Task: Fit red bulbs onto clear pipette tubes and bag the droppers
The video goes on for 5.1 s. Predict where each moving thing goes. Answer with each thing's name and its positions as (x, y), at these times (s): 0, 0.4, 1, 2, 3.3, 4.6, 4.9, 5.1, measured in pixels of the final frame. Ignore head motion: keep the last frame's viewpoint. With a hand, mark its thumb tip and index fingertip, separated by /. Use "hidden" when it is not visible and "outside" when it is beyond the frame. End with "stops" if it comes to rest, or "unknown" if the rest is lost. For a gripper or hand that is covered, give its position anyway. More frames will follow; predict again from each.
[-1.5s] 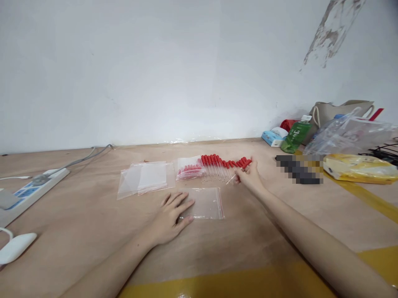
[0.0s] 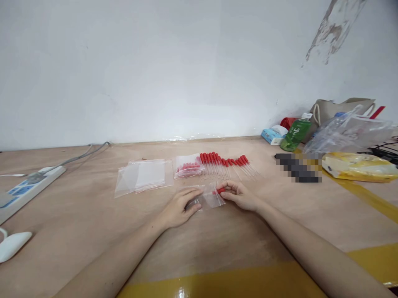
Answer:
red-bulb dropper: (213, 193) (208, 199) (210, 199) (210, 198) (212, 201) stops
red-bulb dropper: hidden hidden hidden (236, 180) (211, 197) stops
red-bulb dropper: hidden hidden hidden hidden hidden (246, 165) (251, 165) (245, 175)
right hand: (222, 194)/(218, 191) (223, 192)/(219, 194) (232, 170)/(232, 165) (235, 177)/(244, 171) (239, 176)/(238, 175) (241, 161)/(240, 164) (248, 162)/(252, 154) (242, 173)/(250, 161)

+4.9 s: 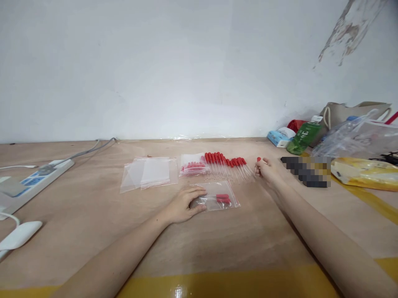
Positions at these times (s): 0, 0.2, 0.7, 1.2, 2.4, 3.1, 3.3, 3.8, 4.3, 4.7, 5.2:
red-bulb dropper: (257, 166) (251, 176) (250, 179) (250, 181) (214, 195) stops
red-bulb dropper: hidden hidden hidden hidden hidden (250, 164) (256, 161) (241, 179) (234, 184) (218, 192) (212, 192)
left hand: (206, 207)/(210, 193) (206, 207)/(210, 193) (205, 207)/(204, 198) (205, 206)/(201, 199) (205, 205)/(205, 188) (204, 205)/(205, 196) (204, 205)/(206, 196) (204, 205)/(206, 195) (204, 204)/(206, 189) (205, 205)/(207, 189) (204, 205)/(207, 195)
right hand: (254, 163)/(258, 156) (247, 174)/(255, 163) (249, 176)/(256, 169) (249, 178)/(256, 171) (227, 193)/(223, 195) (249, 165)/(250, 163) (249, 164)/(260, 148) (240, 176)/(250, 172) (240, 180)/(244, 178) (228, 189)/(227, 188) (248, 171)/(248, 169)

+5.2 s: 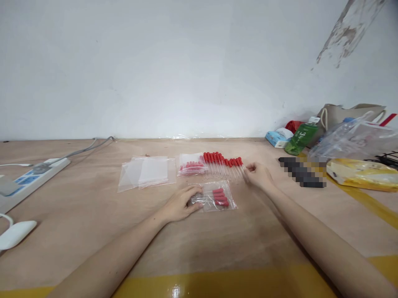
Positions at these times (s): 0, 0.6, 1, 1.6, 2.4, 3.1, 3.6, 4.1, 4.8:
clear zip bag: (211, 196) (212, 196) (212, 197) (213, 197) (211, 196) (219, 197) (208, 173) (180, 168) (183, 169)
clear zip bag: hidden hidden hidden hidden hidden hidden (156, 169) (147, 169) (147, 168)
red-bulb dropper: hidden hidden (252, 163) (243, 179) (221, 188) hidden hidden hidden hidden
left hand: (202, 205)/(205, 195) (203, 206)/(207, 194) (203, 205)/(208, 195) (203, 204)/(209, 193) (203, 204)/(208, 190) (199, 197)/(203, 185) (170, 178)/(169, 174) (157, 177)/(157, 177) (149, 169)/(153, 163)
right hand: (246, 171)/(246, 169) (249, 167)/(247, 166) (249, 163)/(253, 165) (239, 177)/(250, 167) (228, 190)/(225, 183) (232, 186)/(233, 189) (229, 169)/(227, 168) (178, 169)/(181, 172) (227, 179)/(226, 173)

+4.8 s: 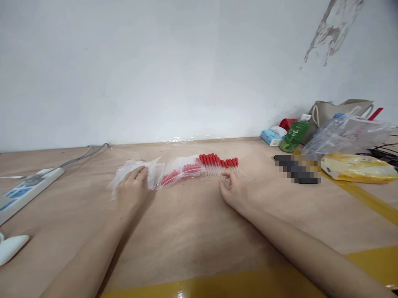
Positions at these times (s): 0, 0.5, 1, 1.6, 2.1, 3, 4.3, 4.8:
clear zip bag: (142, 174) (201, 205) (196, 203) (197, 203) (199, 202) (204, 202) (208, 201) (208, 201)
red-bulb dropper: hidden hidden (244, 166) (231, 182) (227, 185) (216, 196) (210, 201) (210, 201)
left hand: (144, 175)/(148, 169) (197, 216)/(205, 202) (205, 214)/(205, 198) (199, 217)/(204, 200) (200, 216)/(204, 197) (195, 208)/(201, 194) (194, 209)/(199, 200) (194, 208)/(200, 201)
right hand: (223, 181)/(222, 175) (235, 168)/(238, 168) (241, 162)/(246, 164) (227, 181)/(237, 172) (225, 182)/(234, 177) (220, 199)/(221, 196) unknown

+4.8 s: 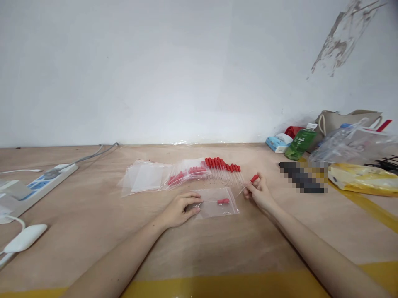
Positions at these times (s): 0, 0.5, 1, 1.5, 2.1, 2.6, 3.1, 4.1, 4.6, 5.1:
red-bulb dropper: (249, 185) (228, 194) (216, 199) (217, 199) (217, 199) (218, 202) (218, 202) (216, 204) stops
red-bulb dropper: hidden hidden hidden (243, 174) (246, 182) (238, 191) (226, 194) (213, 200) stops
right hand: (245, 181)/(255, 172) (236, 192)/(235, 189) (230, 195)/(228, 191) (239, 173)/(242, 172) (245, 179)/(251, 169) (238, 187)/(246, 183) (233, 193)/(231, 190) (232, 198)/(229, 194) (237, 174)/(240, 171) (242, 174)/(245, 167)

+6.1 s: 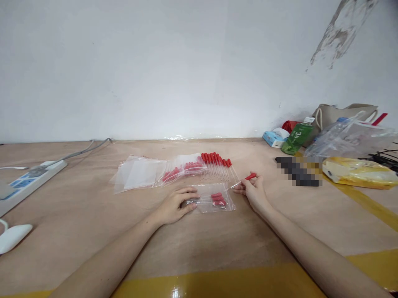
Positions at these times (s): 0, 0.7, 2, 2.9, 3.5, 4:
red-bulb dropper: (243, 181) (231, 185) (208, 193) stops
red-bulb dropper: hidden hidden (234, 170) (240, 179) (236, 181) (220, 187)
right hand: (240, 179)/(251, 174) (237, 182)/(240, 182) (233, 171)/(236, 168) (236, 178)/(248, 172) (236, 178)/(244, 177) (222, 186)/(226, 186)

